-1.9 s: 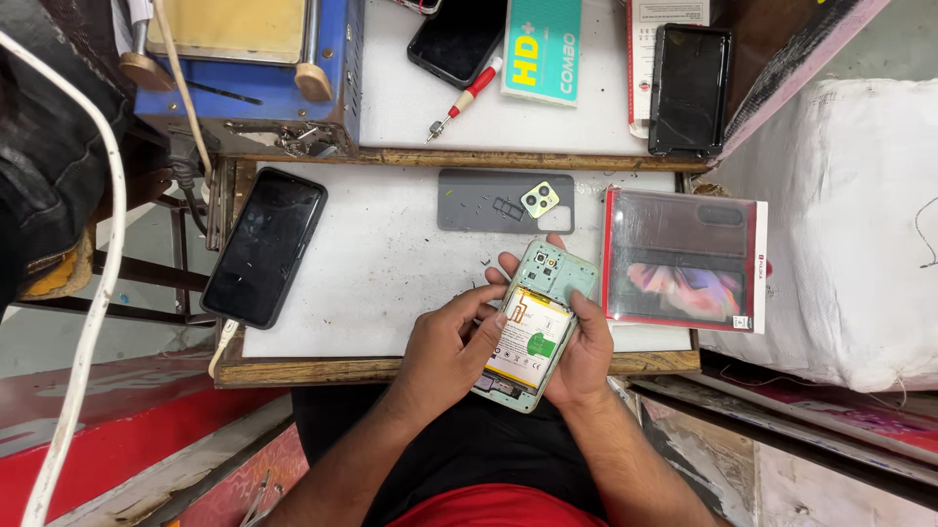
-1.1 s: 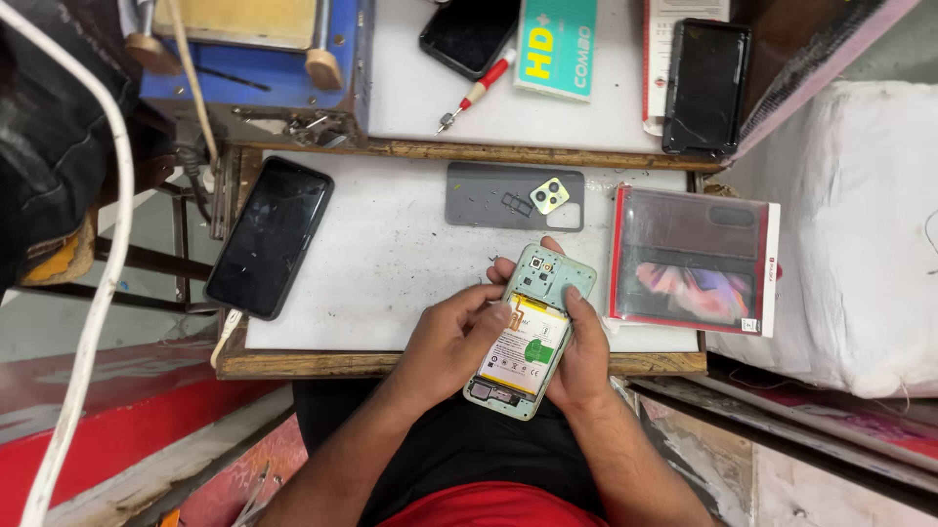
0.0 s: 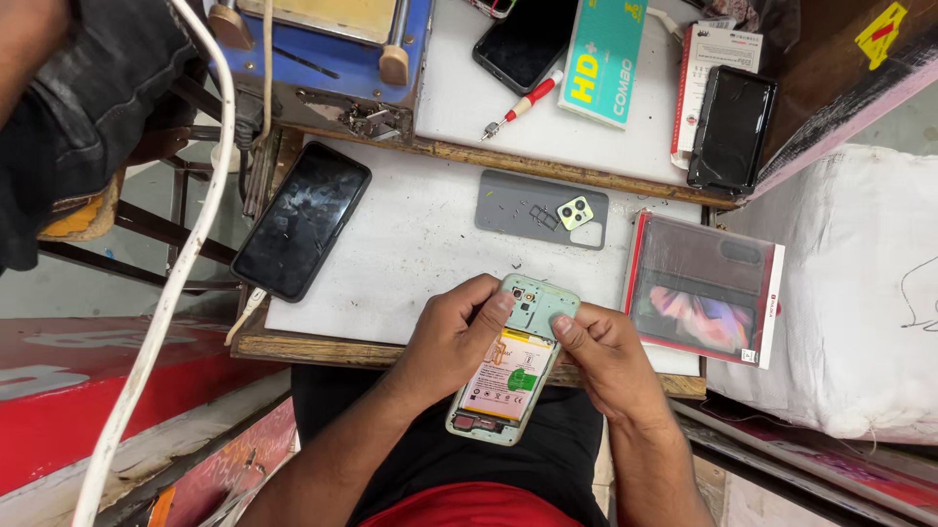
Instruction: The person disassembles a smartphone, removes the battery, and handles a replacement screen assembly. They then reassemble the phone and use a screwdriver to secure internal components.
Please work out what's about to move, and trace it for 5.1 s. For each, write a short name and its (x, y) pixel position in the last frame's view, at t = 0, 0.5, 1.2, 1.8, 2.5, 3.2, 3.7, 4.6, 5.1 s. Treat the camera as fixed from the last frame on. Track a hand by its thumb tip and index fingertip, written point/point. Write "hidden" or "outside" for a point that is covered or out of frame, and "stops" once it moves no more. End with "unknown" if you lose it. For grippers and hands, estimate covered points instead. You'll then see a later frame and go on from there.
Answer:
mint green opened smartphone: (511, 360) (544, 335) (551, 280) (566, 272) (558, 283) (495, 236) (499, 253) (502, 260) (497, 262)
replacement screen with orange backing: hidden hidden (542, 285) (542, 279) (533, 289) (458, 248) (472, 264) (470, 272) (476, 278)
left hand: (508, 299)/(514, 315) (496, 338)/(553, 302) (548, 344)/(537, 248) (547, 360)/(540, 261) (545, 370)/(529, 259) (519, 286)/(506, 228) (524, 275)/(495, 229) (529, 284)/(502, 235) (533, 294)/(498, 240)
right hand: (559, 316)/(535, 326) (581, 268)/(558, 260) (535, 298)/(558, 186) (546, 329)/(571, 196) (545, 350)/(566, 230) (530, 330)/(536, 273) (563, 303)/(560, 280) (574, 324)/(585, 291) (556, 315)/(567, 292)

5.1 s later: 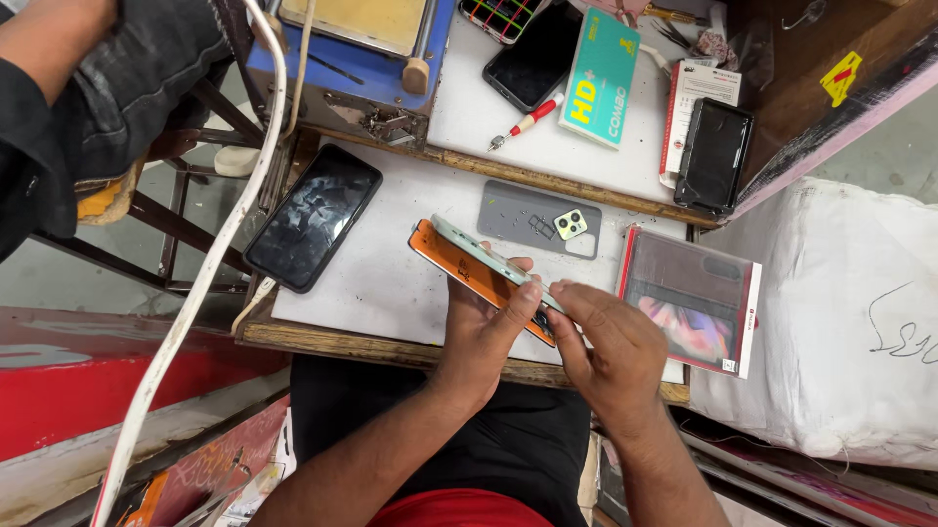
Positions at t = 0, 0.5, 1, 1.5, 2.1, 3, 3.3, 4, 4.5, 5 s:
mint green opened smartphone: (497, 263) (503, 268) (501, 270) (500, 259) (523, 257) (521, 259) (544, 247) (549, 287) (540, 285) (544, 269)
replacement screen with orange backing: (476, 278) (487, 282) (483, 289) (479, 276) (491, 270) (497, 272) (514, 280) (565, 291) (563, 298) (577, 277)
left hand: (530, 294)/(497, 245) (541, 299)/(512, 258) (539, 298)/(524, 270) (534, 286)/(516, 259) (567, 307)/(514, 245) (550, 297)/(504, 243) (501, 283)/(501, 262) (527, 290)/(541, 279) (524, 273)/(518, 267) (523, 300)/(519, 281)
right hand: (551, 315)/(561, 292) (551, 308)/(559, 286) (560, 298)/(567, 288) (564, 297)/(573, 283) (519, 270)/(538, 232) (565, 307)/(566, 277) (571, 305)/(572, 281) (585, 303)/(561, 291) (586, 306)/(561, 288) (597, 290)/(578, 278)

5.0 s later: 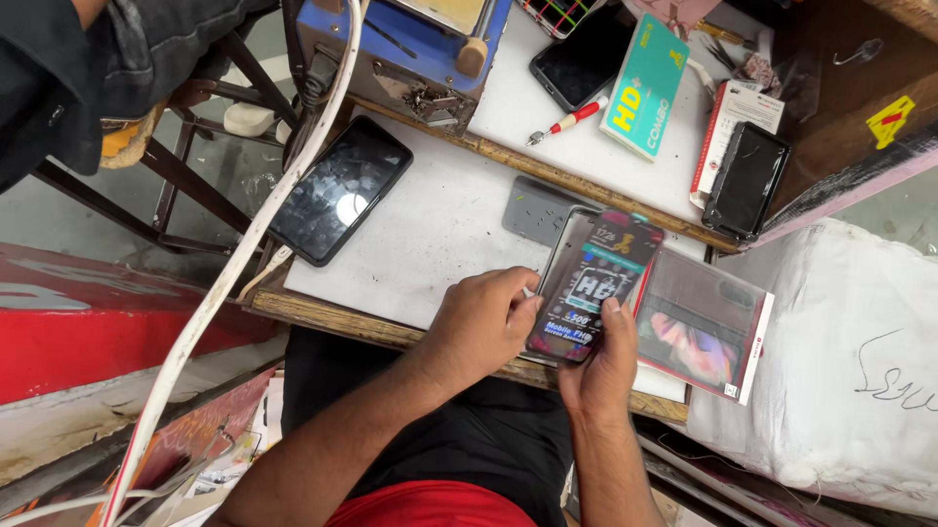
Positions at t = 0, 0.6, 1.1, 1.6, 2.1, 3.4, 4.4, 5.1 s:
mint green opened smartphone: (564, 275) (574, 271) (577, 267) (581, 290) (577, 295) (500, 264) (454, 194) (454, 194)
black smartphone with charging cable: (340, 190) (340, 190) (340, 190) (340, 190) (340, 190) (340, 190) (357, 177) (415, 239)
left hand: (541, 304)/(538, 285) (532, 328)/(535, 293) (528, 324)/(538, 280) (530, 328)/(533, 274) (537, 335)/(542, 295) (464, 293)/(473, 282) (373, 214)/(345, 148) (435, 286)/(386, 214)
right hand: (614, 303)/(595, 289) (625, 298)/(606, 278) (619, 300)/(603, 284) (583, 325)/(637, 279) (583, 327)/(649, 277) (625, 325)/(638, 281) (530, 345)/(516, 331) (496, 315)/(458, 277)

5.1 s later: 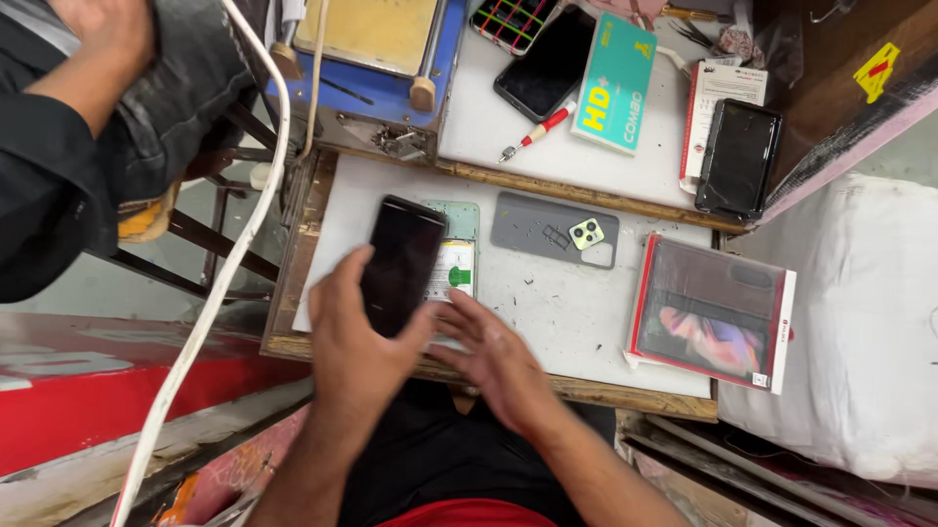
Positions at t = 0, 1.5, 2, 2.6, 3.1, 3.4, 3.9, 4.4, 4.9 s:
black smartphone with charging cable: (396, 268) (460, 292) (460, 296) (468, 296) (463, 299) (467, 295) (458, 299) (407, 284) (362, 222)
left hand: (426, 309)/(366, 248) (466, 368)/(412, 300) (399, 333)/(396, 346) (424, 334)/(412, 308) (401, 330)/(396, 326) (401, 333)/(397, 335) (467, 337)/(412, 273) (433, 321)/(385, 230) (378, 249)/(356, 194)
right hand: (489, 329)/(452, 298) (507, 292)/(444, 289) (508, 294)/(433, 289) (513, 299)/(448, 296) (513, 294)/(444, 283) (518, 292)/(441, 285) (510, 303)/(453, 295) (471, 326)/(413, 290) (760, 354)/(730, 345)

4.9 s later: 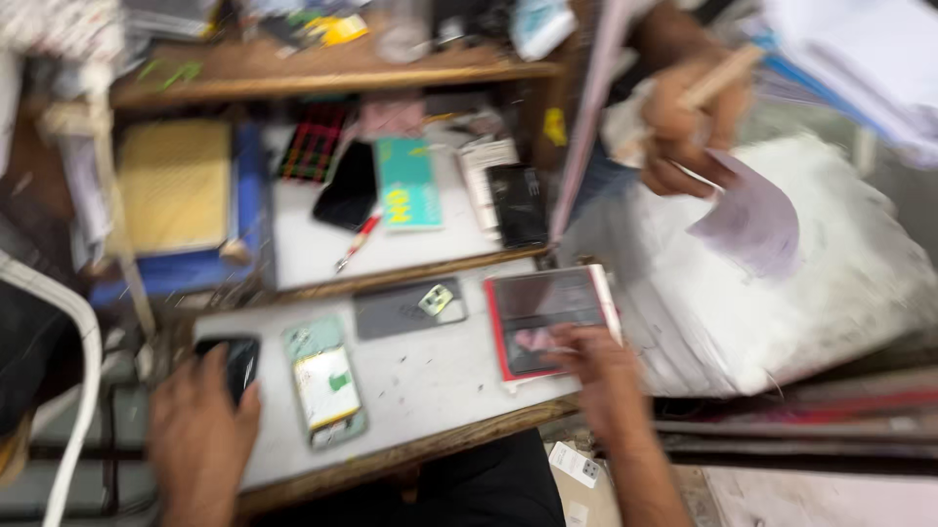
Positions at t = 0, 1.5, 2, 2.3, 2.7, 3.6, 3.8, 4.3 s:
black smartphone with charging cable: (227, 373) (214, 399) stops
handwritten paper note: (750, 217) (448, 355) (439, 340) (443, 337) (459, 342) (454, 320) (450, 307) (452, 279)
left hand: (257, 390)/(217, 350) (410, 355)/(405, 352) (403, 341)/(402, 335) (407, 342)/(404, 330) (426, 350)/(418, 335) (435, 316)/(426, 304) (433, 297)/(423, 283) (437, 268)/(423, 259)
right hand: (590, 337)/(571, 339) (524, 512)/(516, 504) (484, 454)/(481, 428) (491, 450)/(482, 426) (493, 449)/(481, 425) (497, 441)/(494, 425) (497, 439)/(497, 421) (472, 408)/(476, 373)

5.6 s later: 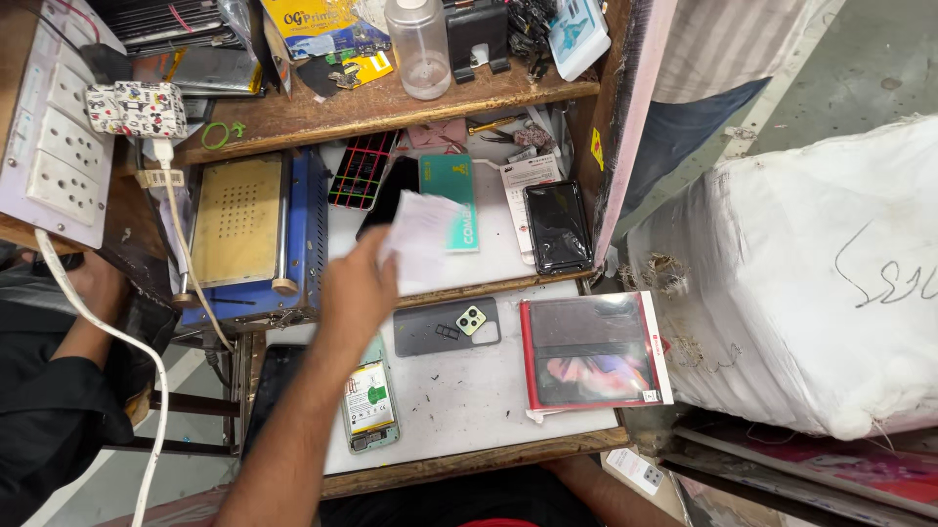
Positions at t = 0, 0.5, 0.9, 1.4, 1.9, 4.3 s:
left hand: (399, 249)/(395, 223) (309, 126)/(306, 132) (339, 59)/(318, 54) (354, 160)/(333, 133) (286, 442)/(258, 421) (266, 392)/(261, 394)

